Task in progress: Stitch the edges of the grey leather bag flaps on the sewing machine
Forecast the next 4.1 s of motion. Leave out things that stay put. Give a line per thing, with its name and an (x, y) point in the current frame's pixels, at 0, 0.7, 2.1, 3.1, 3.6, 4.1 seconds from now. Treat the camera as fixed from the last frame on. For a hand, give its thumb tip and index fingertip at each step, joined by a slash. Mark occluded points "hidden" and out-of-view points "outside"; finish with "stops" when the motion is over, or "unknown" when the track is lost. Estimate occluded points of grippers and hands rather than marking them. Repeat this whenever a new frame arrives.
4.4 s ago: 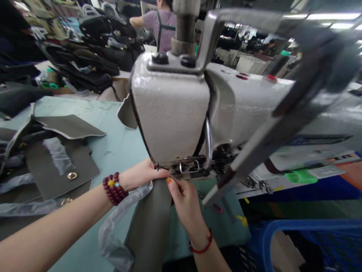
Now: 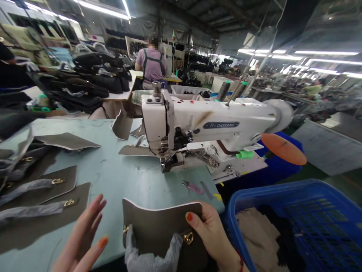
grey leather bag flap with wrapped handle: (163, 236) (179, 238) (123, 219) (151, 173) (149, 173) (149, 171)
left hand: (104, 237)/(105, 206) (126, 229)/(133, 227) (122, 227)/(139, 217) (153, 159)/(151, 152) (157, 162)/(159, 161) (158, 163)/(158, 166)
right hand: (186, 213)/(182, 219) (210, 209)/(207, 206) (136, 216)/(134, 229) (162, 164)/(154, 179) stops

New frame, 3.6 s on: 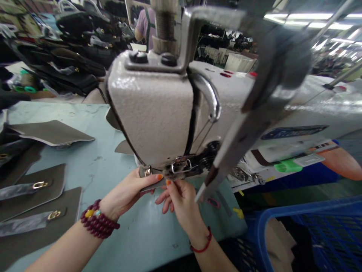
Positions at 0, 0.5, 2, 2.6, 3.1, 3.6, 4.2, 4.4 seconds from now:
grey leather bag flap with wrapped handle: (124, 147) (124, 147) (124, 147) (124, 147) (124, 147) (117, 163) (42, 198) (117, 114)
grey leather bag flap with wrapped handle: (153, 178) (152, 176) (131, 165) (127, 185) (144, 195) stops
pink thread snips: (212, 202) (212, 202) (212, 202) (209, 199) (206, 196) (184, 202) (172, 197) (210, 197)
left hand: (163, 175)/(165, 170) (164, 176)/(164, 177) (162, 178)/(164, 190) (168, 182)/(174, 191) (138, 201)/(142, 199) (123, 146)/(119, 145) (77, 150)/(76, 148) (82, 90)/(63, 70)
right hand: (168, 178)/(160, 192) (168, 178)/(160, 192) (173, 190)/(166, 203) (196, 185)/(190, 193) (210, 200)/(207, 197) (187, 205)/(185, 199) (178, 203)/(175, 204) (212, 202)/(210, 199)

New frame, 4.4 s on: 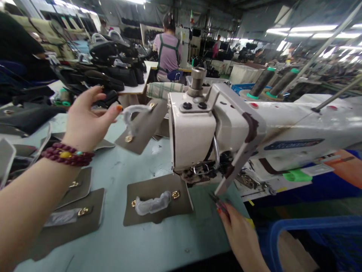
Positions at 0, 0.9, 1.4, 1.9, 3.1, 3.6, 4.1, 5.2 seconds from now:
grey leather bag flap with wrapped handle: (157, 199) (130, 206) (138, 201) (138, 198) (134, 199) (139, 191) (165, 186) (144, 192)
left hand: (120, 110)/(108, 95) (175, 197)/(175, 180) (177, 193)/(168, 184) (172, 192)/(169, 179) (176, 187)/(174, 182) unknown
right hand: (222, 209)/(219, 207) (184, 192)/(182, 207) (185, 185)/(181, 201) (192, 194)/(180, 201) (184, 196)/(174, 201) (184, 186)/(177, 197) (182, 181)/(180, 200) (183, 182)/(180, 196)

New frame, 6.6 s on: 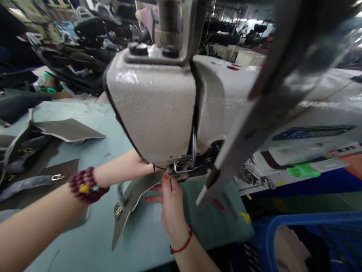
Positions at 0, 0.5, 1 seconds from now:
grey leather bag flap with wrapped handle: (135, 198) (137, 209) (161, 224)
right hand: (165, 175)/(155, 176) (162, 179)/(158, 192) (171, 182)/(176, 197)

